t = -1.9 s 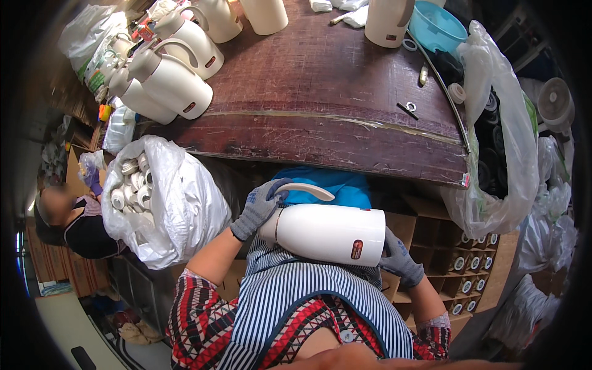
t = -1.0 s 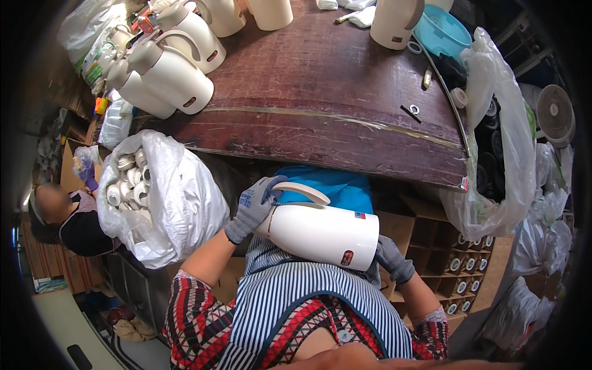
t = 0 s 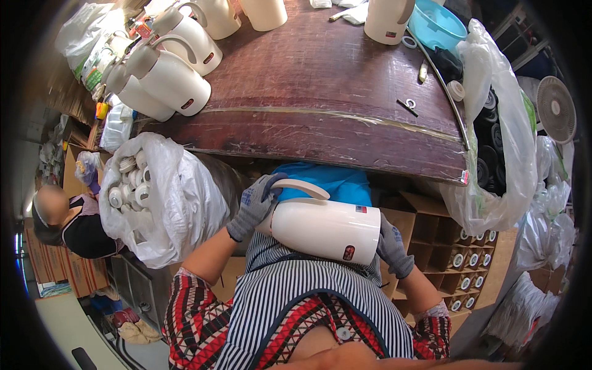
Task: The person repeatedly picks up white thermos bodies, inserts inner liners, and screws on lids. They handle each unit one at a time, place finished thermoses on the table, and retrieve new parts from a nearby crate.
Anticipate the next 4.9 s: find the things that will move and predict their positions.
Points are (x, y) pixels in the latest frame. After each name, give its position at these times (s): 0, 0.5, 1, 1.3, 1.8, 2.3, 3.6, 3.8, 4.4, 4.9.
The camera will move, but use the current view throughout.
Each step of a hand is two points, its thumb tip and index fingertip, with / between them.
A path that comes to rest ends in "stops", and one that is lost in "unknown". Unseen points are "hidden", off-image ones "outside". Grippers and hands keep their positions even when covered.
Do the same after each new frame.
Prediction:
white thermos jug: (318, 228) (313, 230) (318, 238) (305, 232) (273, 217) (280, 228) (334, 178) (334, 178) (325, 195) (332, 214)
black round base cap: hidden hidden hidden hidden hidden hidden (366, 93) (350, 63) (379, 177) (380, 211)
silver glass inner liner: hidden hidden (343, 253) (320, 247) (265, 210) (274, 226) (345, 171) (345, 171) (349, 186) hidden
left hand: (281, 190)/(284, 175) (275, 186)/(279, 173) (293, 189)/(303, 183) (299, 192)/(298, 176) (299, 194)/(299, 183) (291, 202)/(289, 197) (371, 123)/(367, 50) (362, 108)/(342, 28) (320, 168)/(339, 162) (335, 192)/(351, 175)
right hand: (365, 232)/(363, 218) (355, 249)/(363, 217) (359, 274)/(354, 227) (327, 267)/(337, 222) (438, 139)/(441, 124) (477, 171)/(490, 168) (370, 83)/(354, 85) (396, 75)/(380, 74) (373, 227)/(384, 189) (371, 259)/(383, 191)

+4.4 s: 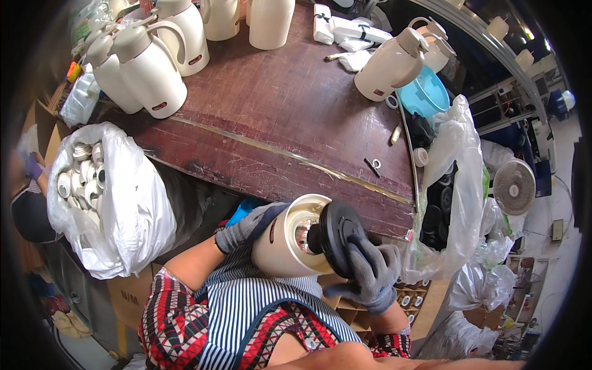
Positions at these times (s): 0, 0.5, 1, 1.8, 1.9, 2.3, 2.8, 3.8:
white thermos jug: (285, 242) (291, 263) (300, 280) (290, 269) (282, 266) (258, 258) (244, 260) (293, 260)
black round base cap: (340, 238) (336, 267) (350, 298) (349, 278) (343, 275) (315, 265) (304, 281) (372, 263)
left hand: (281, 212)/(297, 207) (291, 238)/(308, 222) (283, 240)/(286, 219) (247, 219)/(253, 204) (240, 213)/(246, 198) (222, 216)/(227, 216) (203, 200)/(220, 200) (212, 189)/(217, 194)
right hand: (328, 280)/(344, 251) (324, 307)/(341, 249) (333, 330)/(358, 289) (326, 315)/(351, 264) (319, 313)/(344, 265) (299, 301)/(319, 249) (298, 336)/(288, 300) (366, 290)/(390, 228)

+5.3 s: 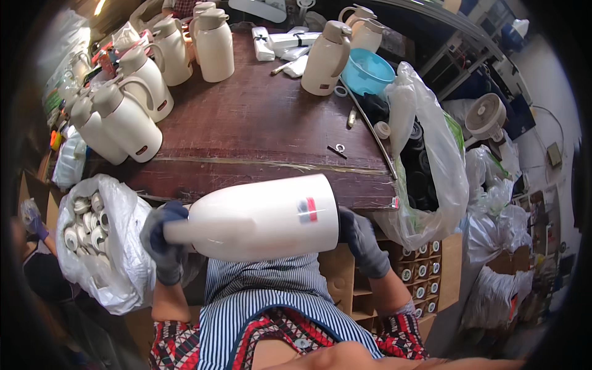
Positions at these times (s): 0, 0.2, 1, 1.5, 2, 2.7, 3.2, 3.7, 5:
white thermos jug: (259, 220) (271, 229) (280, 253) (266, 263) (262, 248) (255, 245) (257, 244) (246, 244) (141, 129)
black round base cap: (339, 215) (345, 225) (332, 253) (319, 247) (310, 242) (304, 228) (307, 230) hidden hidden
metal T-shaped key with ring: (338, 151) (338, 151) (338, 151) (338, 151) (338, 151) (330, 198) (306, 219) hidden hidden
left hand: (192, 232)/(186, 222) (195, 221)/(193, 214) (240, 237)/(237, 232) (240, 239)/(239, 232) (231, 228)/(238, 228) (218, 226)/(228, 229) (218, 229)/(226, 227) (210, 228)/(207, 214) (172, 153)/(172, 143)
right hand: (335, 223)/(334, 194) (340, 246)/(344, 192) (334, 250)/(330, 221) (310, 309)/(283, 276) (318, 188)/(318, 167) (324, 208)/(318, 193) (306, 228)/(303, 218) (333, 206)/(329, 208) (272, 174)/(267, 175)

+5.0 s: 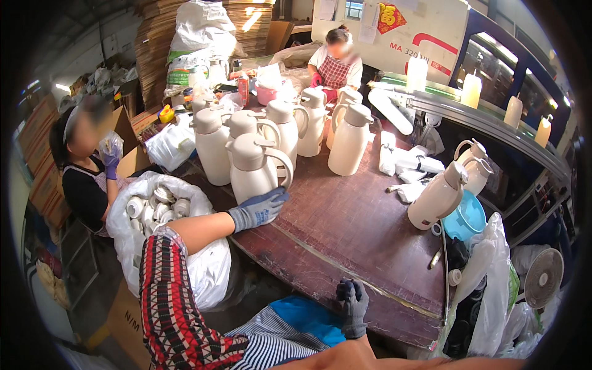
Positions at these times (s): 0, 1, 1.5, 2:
white thermos jug: (254, 178) (225, 156) (225, 156) hidden
white thermos jug: (283, 134) (279, 132) (301, 137) (308, 268)
left hand: (270, 214)/(275, 206) (301, 114)/(297, 114) (298, 116)/(305, 108) (280, 213)/(287, 216)
right hand: (349, 283)/(344, 282) (377, 281)/(370, 282) (388, 289)/(389, 288) (396, 346)/(414, 338)

